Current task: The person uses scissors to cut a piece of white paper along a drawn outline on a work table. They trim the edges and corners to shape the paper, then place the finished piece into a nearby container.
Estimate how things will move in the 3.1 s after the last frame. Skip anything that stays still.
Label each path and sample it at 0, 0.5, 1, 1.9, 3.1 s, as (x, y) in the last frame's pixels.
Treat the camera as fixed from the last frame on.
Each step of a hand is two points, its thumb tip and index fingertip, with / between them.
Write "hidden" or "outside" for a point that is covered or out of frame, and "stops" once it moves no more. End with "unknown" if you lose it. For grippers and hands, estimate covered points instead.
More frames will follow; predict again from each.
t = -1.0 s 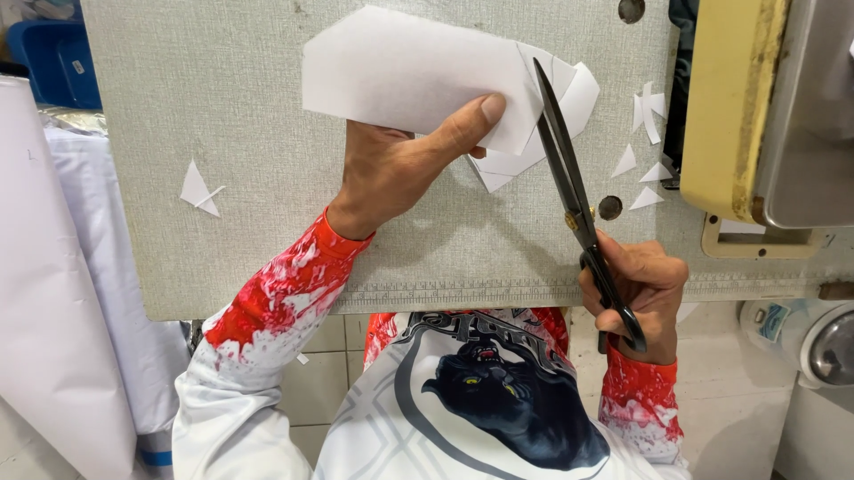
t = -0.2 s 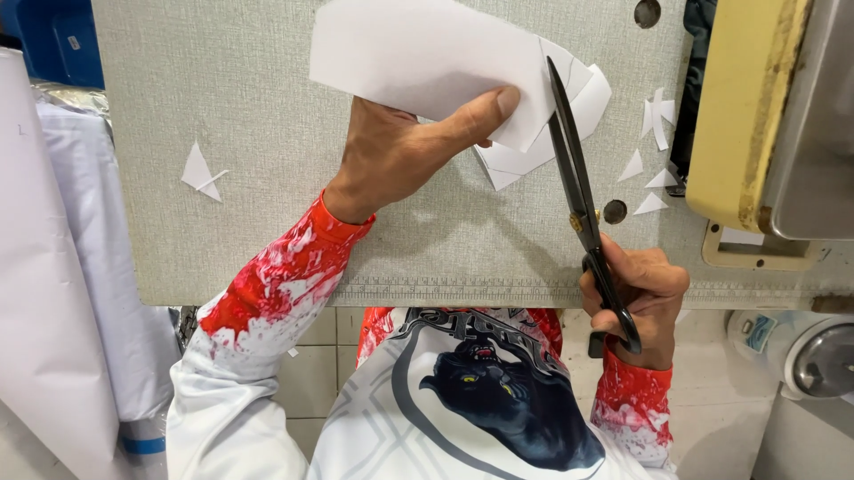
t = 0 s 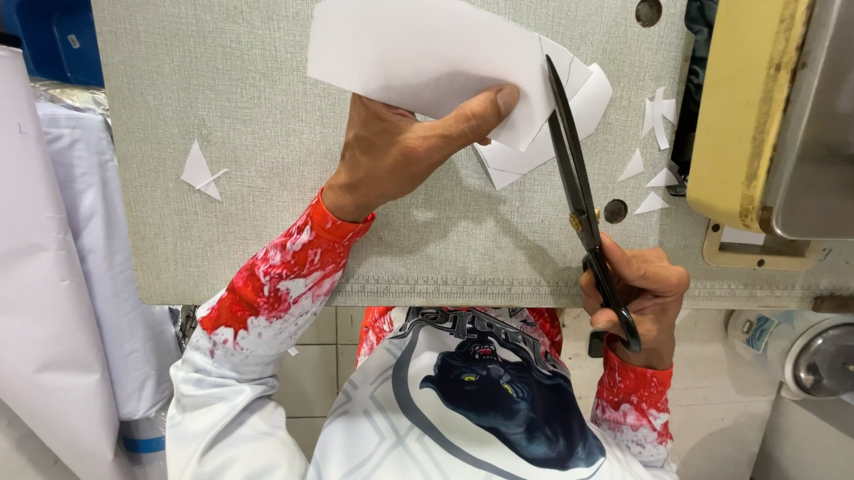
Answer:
black tailor scissors: (584, 220) (581, 219) (583, 220) (587, 219) (640, 121)
long white paper pattern piece: (427, 59) (425, 58) (431, 61) (447, 70) (561, 17)
left hand: (513, 98)/(496, 110) (510, 102)/(495, 100) (516, 110)/(497, 113) (522, 120)/(504, 87) (546, 118)/(546, 84)
right hand: (594, 326)/(605, 238) (597, 328)/(605, 240) (594, 326)/(605, 240) (595, 322)/(609, 238) (596, 212)/(636, 163)

